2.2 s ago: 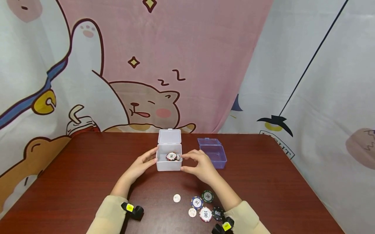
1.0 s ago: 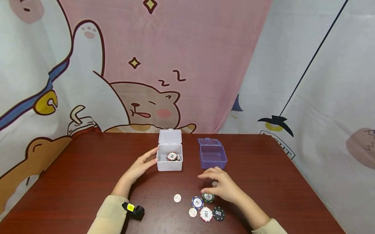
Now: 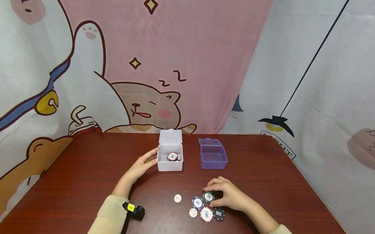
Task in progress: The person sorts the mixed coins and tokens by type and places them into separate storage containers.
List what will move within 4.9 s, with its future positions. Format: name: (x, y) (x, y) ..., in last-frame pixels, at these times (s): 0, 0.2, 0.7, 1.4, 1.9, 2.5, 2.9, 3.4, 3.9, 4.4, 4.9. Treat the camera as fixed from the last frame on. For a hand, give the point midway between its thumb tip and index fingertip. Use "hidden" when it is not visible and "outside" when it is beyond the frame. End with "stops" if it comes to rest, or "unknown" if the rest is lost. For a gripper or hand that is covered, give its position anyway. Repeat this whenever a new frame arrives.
green poker chip: (209, 196) (209, 197) (208, 197) (202, 189) (196, 176) (187, 160) (179, 153) (176, 152) (174, 153) (172, 156) (172, 157)
right hand: (210, 199) (210, 200) (209, 199) (205, 190) (198, 178) (188, 161) (181, 154) (178, 152) (175, 154) (175, 153) (178, 155)

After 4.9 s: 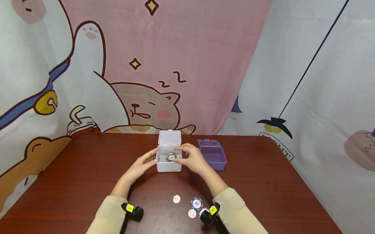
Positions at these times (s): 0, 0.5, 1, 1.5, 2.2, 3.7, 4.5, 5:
blue poker chip: (197, 203) (197, 203) (197, 203) (197, 203) (197, 203) (195, 196) (188, 177) (184, 167)
right hand: (178, 155) (188, 168) (193, 182) (198, 196) (198, 206) (197, 197) (190, 178) (186, 168)

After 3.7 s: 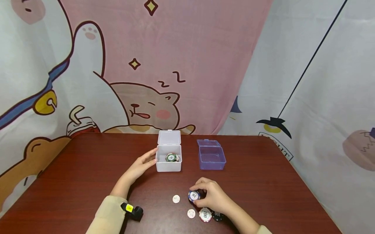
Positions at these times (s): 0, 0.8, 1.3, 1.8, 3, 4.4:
blue poker chip: (194, 196) (187, 176) (184, 167) (179, 158) (172, 151) (170, 156)
right hand: (196, 197) (190, 177) (185, 168) (181, 159) (174, 152) (176, 154)

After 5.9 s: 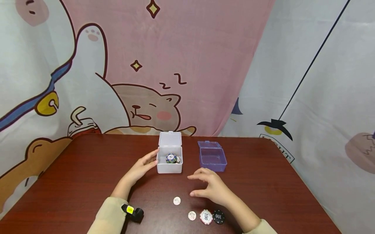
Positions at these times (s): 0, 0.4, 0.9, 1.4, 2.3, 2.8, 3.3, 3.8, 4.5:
white and red poker chip: (206, 217) (206, 217) (206, 217) (206, 217) (206, 217) (203, 213) (196, 197) (189, 180) (180, 160)
right hand: (193, 187) (198, 197) (205, 208) (208, 218) (209, 220) (206, 215) (199, 199) (192, 181) (183, 161)

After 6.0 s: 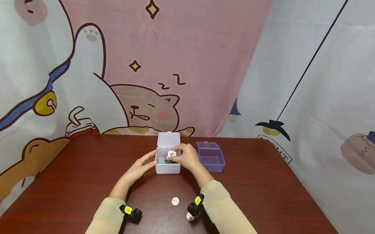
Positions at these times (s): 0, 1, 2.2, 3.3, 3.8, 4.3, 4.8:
black poker chip: (216, 215) (216, 215) (216, 215) (217, 217) (215, 217) (211, 210) (200, 190)
right hand: (174, 155) (178, 156) (196, 191) (219, 218) (217, 220) (214, 212) (202, 192)

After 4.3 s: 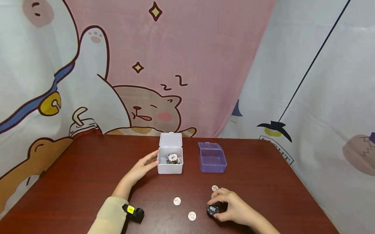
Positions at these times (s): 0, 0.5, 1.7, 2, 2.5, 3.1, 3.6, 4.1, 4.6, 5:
black poker chip: (213, 209) (202, 190) (181, 158) (178, 156) (175, 154) (174, 154) (172, 157) stops
right hand: (215, 211) (204, 192) (182, 160) (180, 157) (177, 155) (176, 155) (175, 155) (175, 156) (176, 154) (180, 153)

